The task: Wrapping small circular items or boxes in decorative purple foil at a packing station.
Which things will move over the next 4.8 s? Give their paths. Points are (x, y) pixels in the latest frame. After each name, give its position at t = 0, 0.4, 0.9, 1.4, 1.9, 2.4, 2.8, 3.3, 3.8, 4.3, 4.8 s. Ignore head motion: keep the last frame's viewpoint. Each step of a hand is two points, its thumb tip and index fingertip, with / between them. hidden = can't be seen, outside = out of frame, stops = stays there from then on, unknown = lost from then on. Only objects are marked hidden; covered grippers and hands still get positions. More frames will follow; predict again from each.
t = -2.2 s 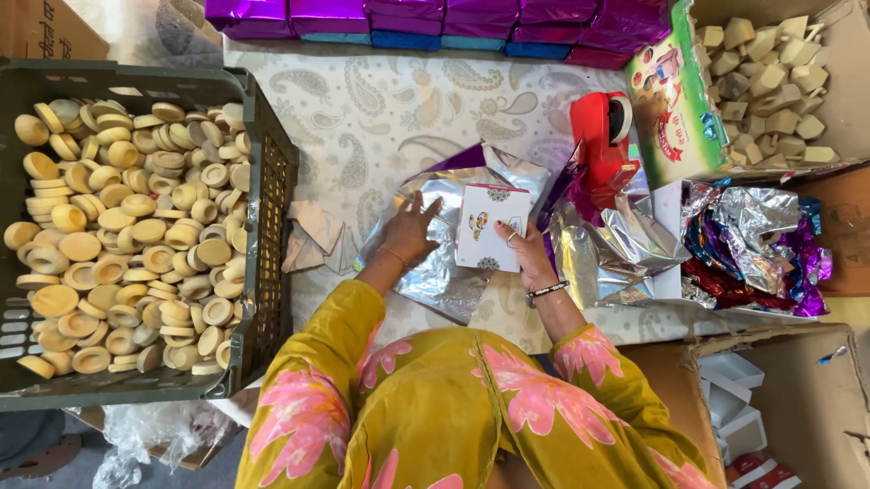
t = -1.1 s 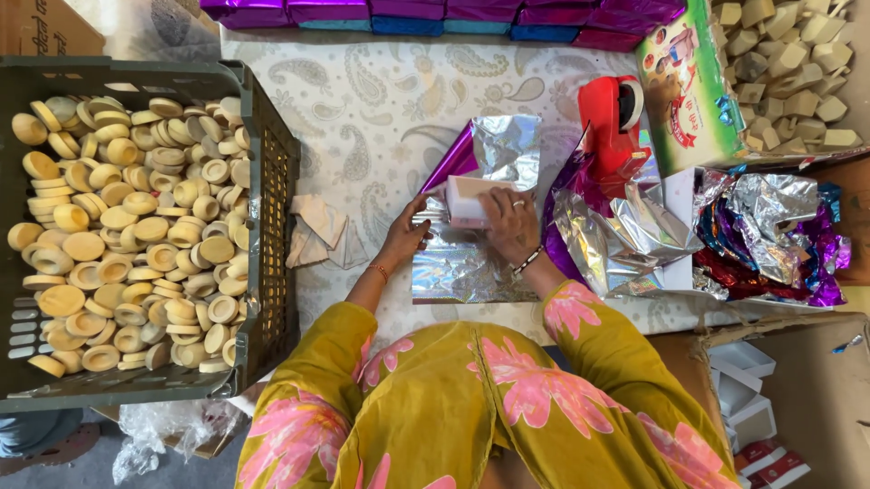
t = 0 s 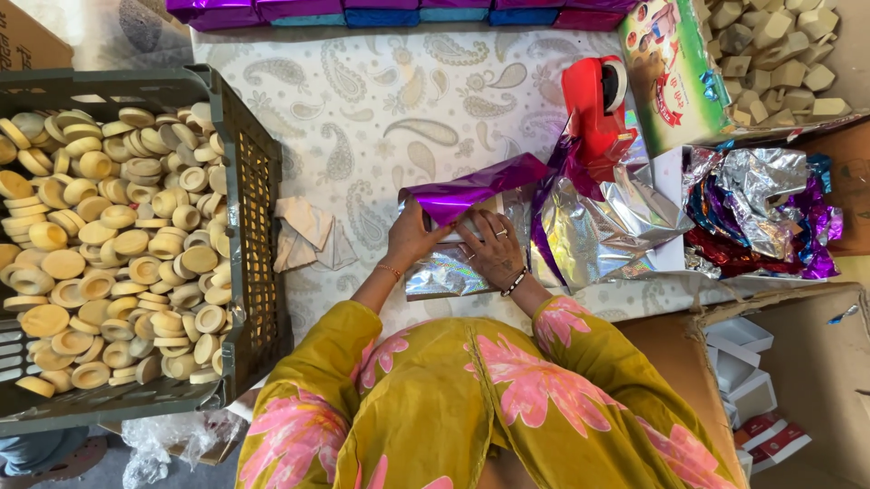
small white cardboard box: (466, 217) (473, 215) (471, 212) (472, 200) (473, 201) (482, 206) (475, 221) (483, 222) (474, 203) stops
purple and silver foil sheet: (465, 227) (468, 229) (465, 229) (468, 228) (466, 229) (465, 232) (465, 230) (465, 230) (463, 229) (464, 228) (460, 206)
left hand: (450, 228)/(428, 201) (448, 221)/(427, 198) (445, 234)/(450, 215) (454, 289)/(457, 277) (437, 225)/(424, 200) (428, 172)/(433, 173) (425, 205)/(436, 199) (442, 217)/(444, 200) (451, 306)/(452, 288) (444, 297)/(446, 281) (436, 239)/(436, 232)
right hand: (463, 245)/(458, 221) (463, 244)/(458, 221) (469, 246)/(469, 215) (466, 228)/(465, 202) (469, 228)/(465, 202) (470, 232)/(465, 204) (471, 237)/(469, 212) (480, 237)/(476, 206) (482, 299)/(486, 278) (485, 283)/(484, 273) (500, 252)/(492, 239)

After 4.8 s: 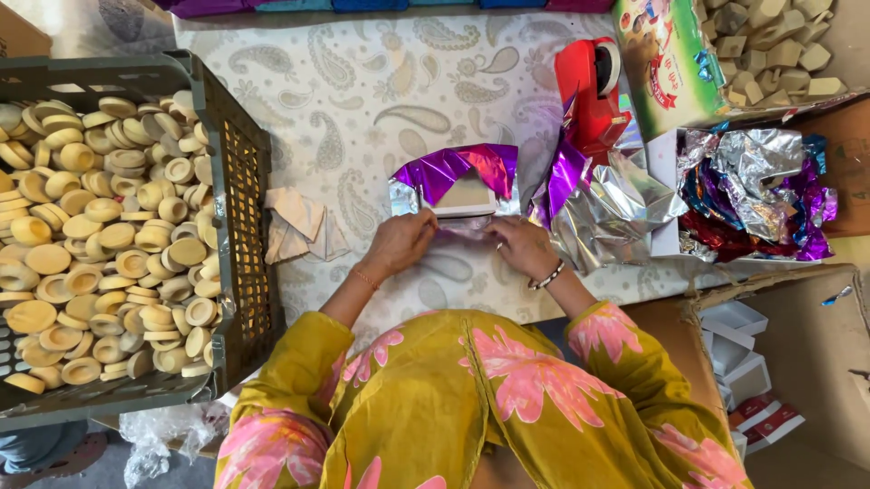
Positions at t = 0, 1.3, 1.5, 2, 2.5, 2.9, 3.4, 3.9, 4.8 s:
left hand: (431, 230)/(431, 224) (432, 227)/(435, 216) (408, 223)/(412, 213) (396, 242)/(396, 234) (449, 268)/(445, 243) (433, 273)/(437, 265) (398, 204)/(397, 208) (402, 193)/(395, 197) (390, 207)/(378, 189)
right hand: (497, 243)/(488, 230) (507, 182)/(505, 180) (510, 191)/(508, 190) (502, 224)/(499, 224) (498, 207)/(494, 205) (502, 205)/(499, 203) (501, 194)/(499, 193) (496, 191)/(494, 184) (499, 186)/(497, 187)

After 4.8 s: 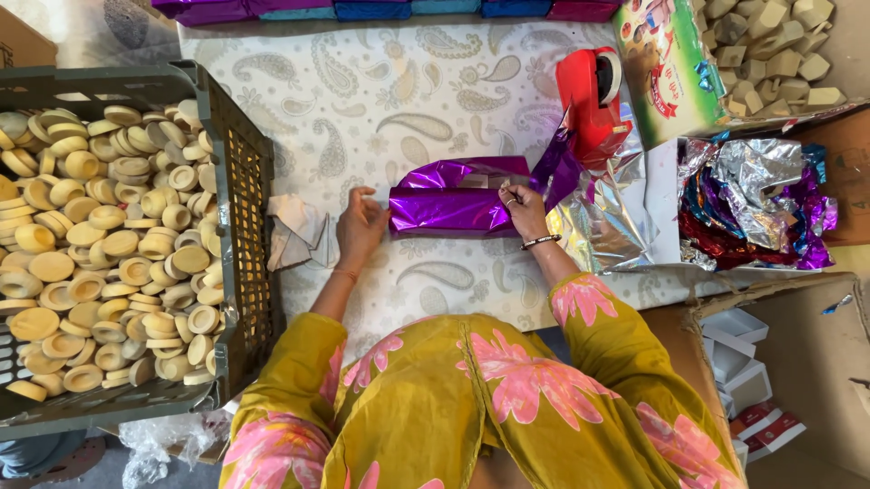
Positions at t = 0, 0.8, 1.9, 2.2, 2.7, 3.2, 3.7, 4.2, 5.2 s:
left hand: (391, 214)/(380, 196) (430, 204)/(427, 194) (420, 198)/(414, 201) (420, 199)/(414, 200) (420, 199)/(414, 200) (419, 200)/(414, 201) stops
right hand: (500, 192)/(498, 194) (495, 208)/(498, 195) (494, 203)/(498, 201) (507, 203)/(509, 184) (528, 199)/(526, 193) (520, 197)/(515, 194) (529, 189)/(528, 187) (511, 203)/(513, 199) (470, 200)/(476, 197)

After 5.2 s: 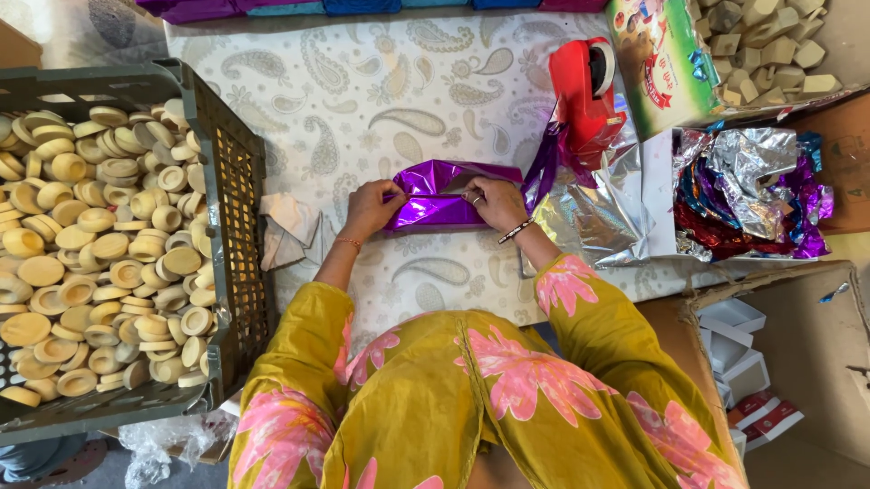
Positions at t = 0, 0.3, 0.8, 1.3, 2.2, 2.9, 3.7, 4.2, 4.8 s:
small white cardboard box: (457, 186) (455, 187) (446, 190) (439, 197) (451, 191) (448, 186) (442, 195) stops
left hand: (406, 198)/(400, 198) (426, 188)/(417, 170) (423, 171)/(423, 160) (396, 160)/(394, 144) (440, 203)/(439, 200) (440, 202)/(431, 170) (440, 212)/(428, 182) (443, 211)/(444, 197) (445, 208)/(443, 193)

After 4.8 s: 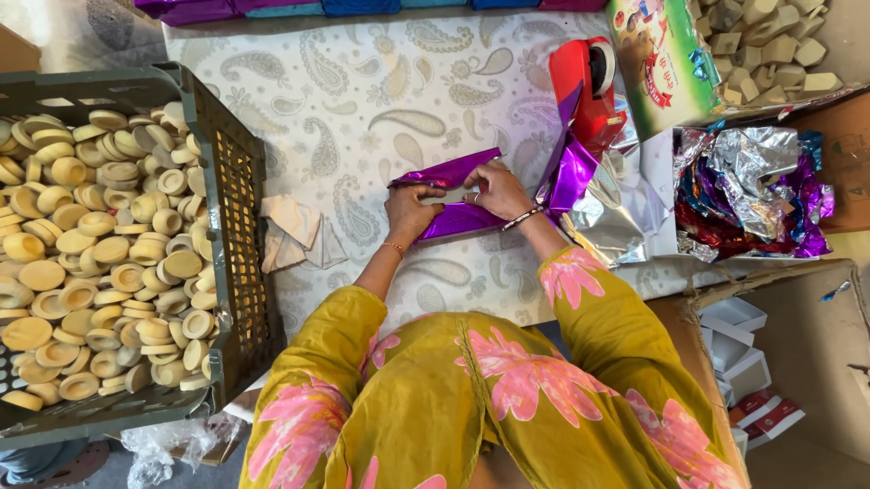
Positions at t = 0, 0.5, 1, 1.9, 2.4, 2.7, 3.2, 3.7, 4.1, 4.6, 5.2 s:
right hand: (466, 201)/(471, 186) (527, 171)/(530, 168) (526, 182)/(525, 176) (577, 161)/(575, 155) (621, 125)/(626, 118) (610, 112)/(613, 112) (601, 113)/(605, 115) (608, 115)/(610, 112) (611, 111)/(610, 111) (611, 127)/(617, 117) (612, 135)/(615, 130)

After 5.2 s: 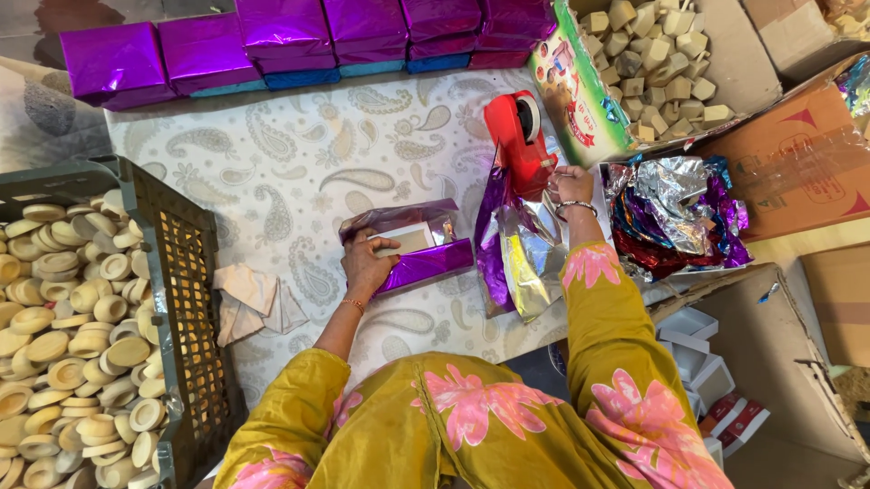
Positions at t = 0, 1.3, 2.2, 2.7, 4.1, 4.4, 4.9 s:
left hand: (399, 261)/(397, 247) (401, 258)/(398, 244) (399, 262)/(397, 248) (398, 260)/(394, 246) (396, 260)/(383, 241) (382, 277)/(374, 253) (379, 272)/(378, 265)
right hand: (552, 174)/(555, 169) (539, 167)/(536, 171) (418, 249)/(415, 250) (413, 245)/(412, 239) (437, 252)/(445, 246) (439, 254)/(441, 240) (426, 264)/(424, 244)

